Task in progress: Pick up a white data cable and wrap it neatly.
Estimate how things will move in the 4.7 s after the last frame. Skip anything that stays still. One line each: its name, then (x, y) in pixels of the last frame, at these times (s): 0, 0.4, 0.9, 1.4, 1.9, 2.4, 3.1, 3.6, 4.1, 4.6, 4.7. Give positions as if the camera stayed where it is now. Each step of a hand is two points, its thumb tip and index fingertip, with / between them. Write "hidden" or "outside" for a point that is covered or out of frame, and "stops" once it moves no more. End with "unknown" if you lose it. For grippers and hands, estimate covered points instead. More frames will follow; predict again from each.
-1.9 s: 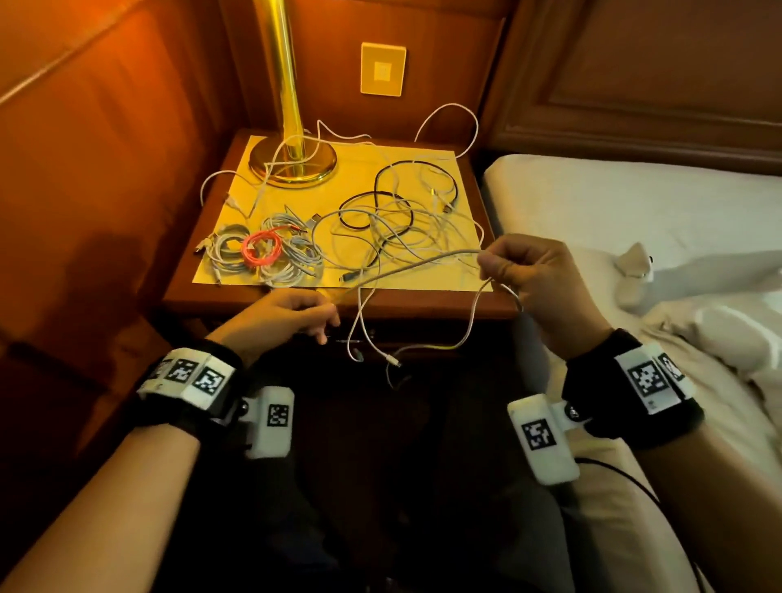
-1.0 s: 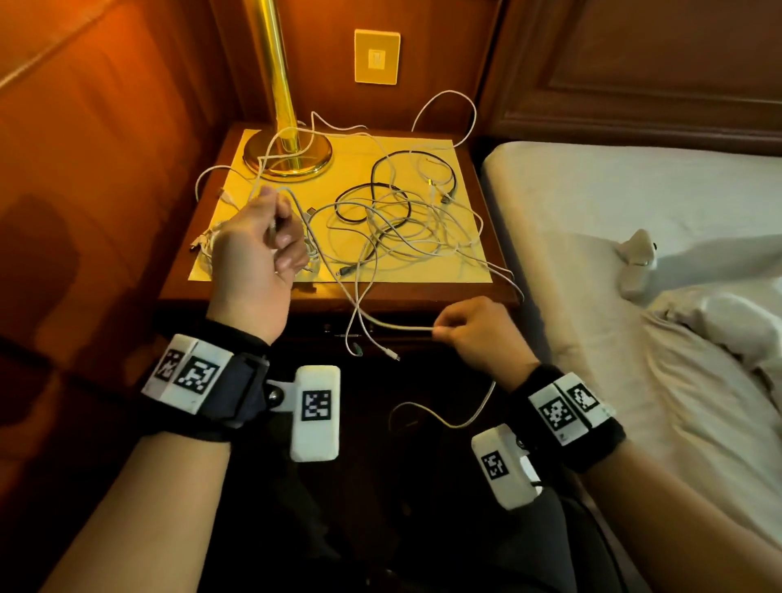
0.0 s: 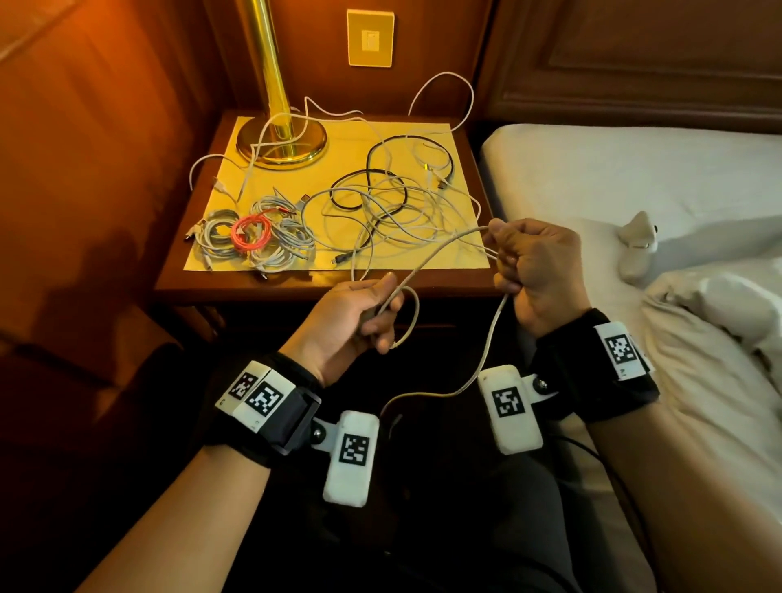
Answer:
white data cable: (422, 267) (401, 254) (344, 256) (379, 264) (381, 259) (348, 262) (394, 282) (353, 243) (361, 306) (394, 282) (392, 284)
left hand: (391, 275)/(395, 311) (342, 248)/(341, 274) (292, 193)/(296, 228) (362, 228)/(372, 276) (355, 233)/(337, 268) (314, 207)/(326, 231) (383, 265)/(393, 306) (303, 225)/(310, 239) (357, 240)/(371, 270) (375, 263)/(387, 300) (370, 257)/(381, 287)
right hand: (494, 222)/(487, 241) (479, 262)/(475, 278) (381, 321)/(391, 343) (392, 258)/(395, 282) (421, 262)/(421, 288) (401, 315)/(410, 341) (416, 257)/(417, 285) (423, 304)/(421, 334) (371, 318)/(389, 349) (422, 251)/(425, 282) (418, 258)/(419, 287)

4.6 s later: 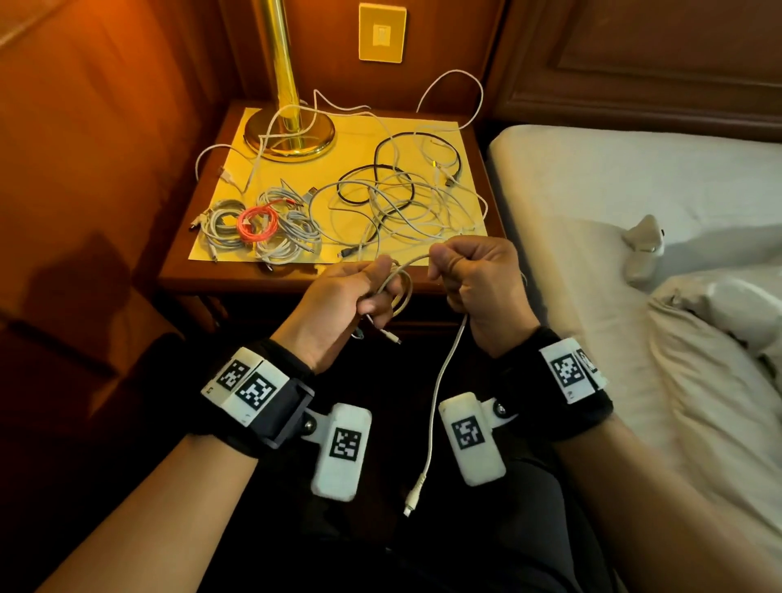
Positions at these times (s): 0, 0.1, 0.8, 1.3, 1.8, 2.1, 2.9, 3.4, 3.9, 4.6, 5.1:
white data cable: (403, 275) (402, 277) (363, 276) (389, 276) (374, 278) (374, 273) (363, 254) (369, 267) (367, 258) (378, 285) (356, 292)
left hand: (385, 256)/(397, 293) (380, 250)/(391, 279) (349, 216)/(365, 241) (385, 254)/(397, 286) (364, 245)/(377, 272) (348, 241)/(364, 266) (329, 225)/(341, 248) (342, 235)/(330, 265) (346, 239)/(342, 282) (368, 265)/(375, 259) (342, 284)/(351, 288)
right hand: (433, 245)/(435, 276) (428, 253)/(428, 282) (378, 320)/(394, 348) (404, 252)/(407, 279) (387, 290)/(398, 317) (389, 293)/(402, 320) (411, 274)/(411, 303) (387, 275)/(385, 281) (369, 266)/(379, 305) (393, 279)/(390, 284) (394, 287)/(388, 299)

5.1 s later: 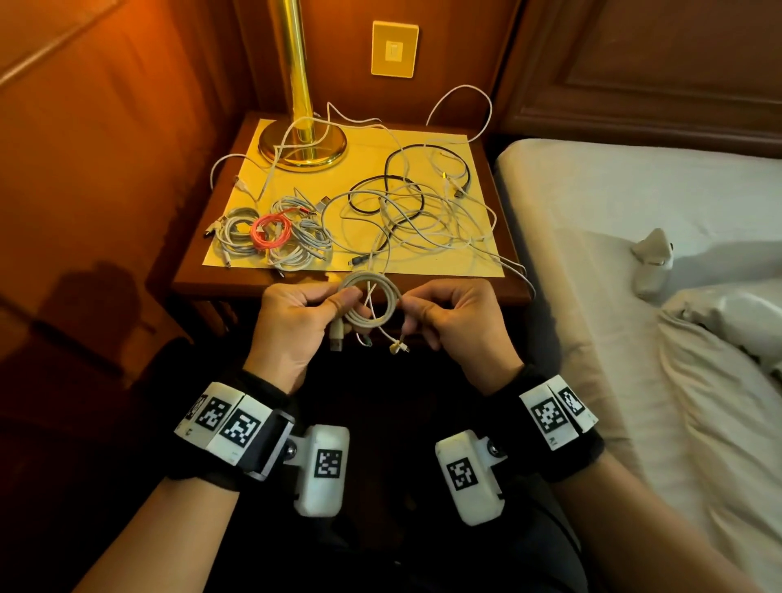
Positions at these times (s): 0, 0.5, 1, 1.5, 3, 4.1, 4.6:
white data cable: (369, 300) (376, 274) (397, 280) (391, 283) (407, 247) (406, 258) (409, 271)
left hand: (356, 291)/(365, 296) (366, 267)/(379, 278) (398, 268)/(395, 272) (389, 280)/(390, 285) (396, 248)/(396, 238) (392, 256)/(403, 259) (397, 268)/(408, 271)
right hand: (407, 295)/(401, 307) (384, 283)/(390, 286) (411, 292)/(415, 279) (410, 288)/(403, 278) (431, 260)/(421, 260) (423, 270)/(417, 273) (429, 279)/(415, 278)

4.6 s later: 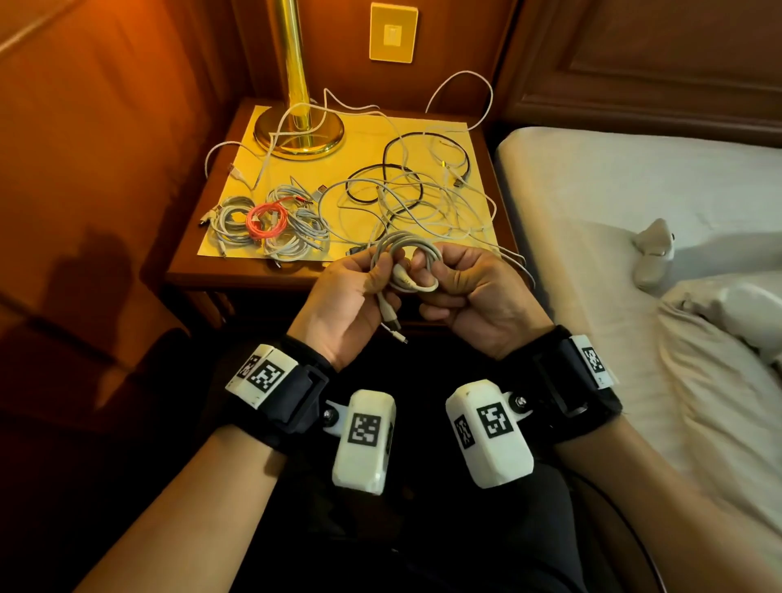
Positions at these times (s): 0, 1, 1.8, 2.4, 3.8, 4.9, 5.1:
white data cable: (407, 260) (414, 279) (418, 285) (409, 281) (400, 297) (402, 274) (393, 263)
left hand: (394, 257)/(405, 261) (408, 275)/(420, 278) (401, 287)/(394, 281) (393, 267)/(381, 274) (401, 278)/(402, 290) (401, 289)/(400, 278) (385, 283)/(388, 264)
right hand: (427, 269)/(413, 268) (428, 282)/(422, 280) (423, 276)/(422, 282) (410, 285)/(407, 291) (412, 300)/(413, 307) (412, 274)/(416, 278) (408, 268)/(411, 268)

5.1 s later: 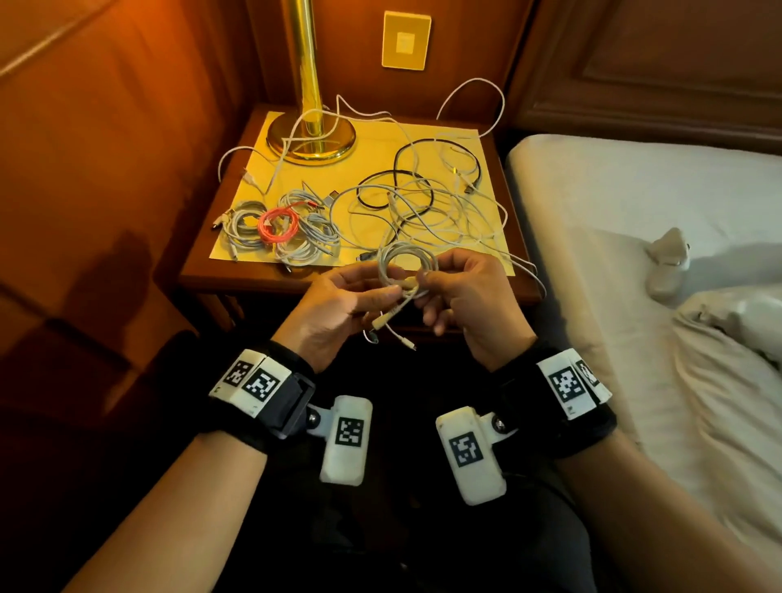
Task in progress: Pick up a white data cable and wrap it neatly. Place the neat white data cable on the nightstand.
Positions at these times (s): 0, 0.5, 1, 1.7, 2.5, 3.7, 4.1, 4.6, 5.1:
white data cable: (406, 270) (378, 155) (315, 144) (321, 179) stops
white data cable: (407, 205) (407, 205) (407, 205) (356, 189) outside outside outside (473, 97) (406, 175)
left hand: (398, 290)/(401, 271) (249, 220)/(224, 219) (249, 223)/(227, 218) (249, 223)/(229, 218) (379, 89)/(342, 69) outside outside (345, 51)/(343, 79) (276, 133)/(280, 135)
right hand: (420, 275)/(423, 275) (395, 155)/(397, 158) (338, 146)/(331, 145) (356, 193)/(374, 190) outside outside outside (521, 172)/(531, 182) (451, 278)/(466, 286)

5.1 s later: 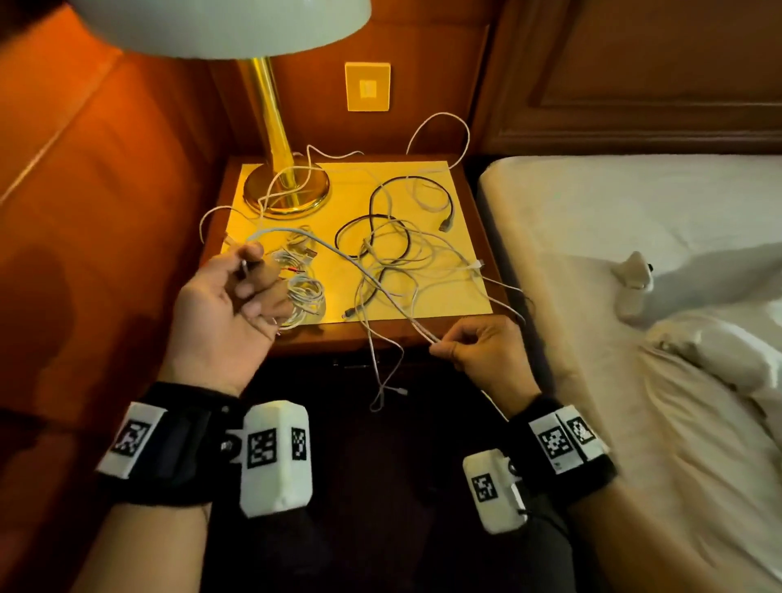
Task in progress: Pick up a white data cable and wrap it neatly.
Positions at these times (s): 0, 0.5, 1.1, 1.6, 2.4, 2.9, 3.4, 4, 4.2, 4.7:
white data cable: (373, 281) (381, 346) (387, 305) (363, 309) (361, 346) (383, 359) (350, 346) (313, 312) (322, 324) (300, 321)
left hand: (251, 252)/(254, 259) (338, 304)/(361, 320) (346, 316)/(363, 341) (300, 308)/(292, 334) (349, 312)/(363, 344) (367, 322)/(378, 361) (326, 320)/(307, 348) (262, 292)/(267, 314) (277, 304)/(294, 319) (262, 325)/(268, 331)
right hand: (428, 344)/(442, 352) (400, 339)/(406, 365) (421, 295)/(417, 326) (423, 330)/(421, 346) (347, 385)/(354, 395) (388, 336)/(404, 347) (407, 349)/(411, 375) (403, 368)/(415, 382) (377, 396)/(383, 414) (393, 376)/(408, 387)

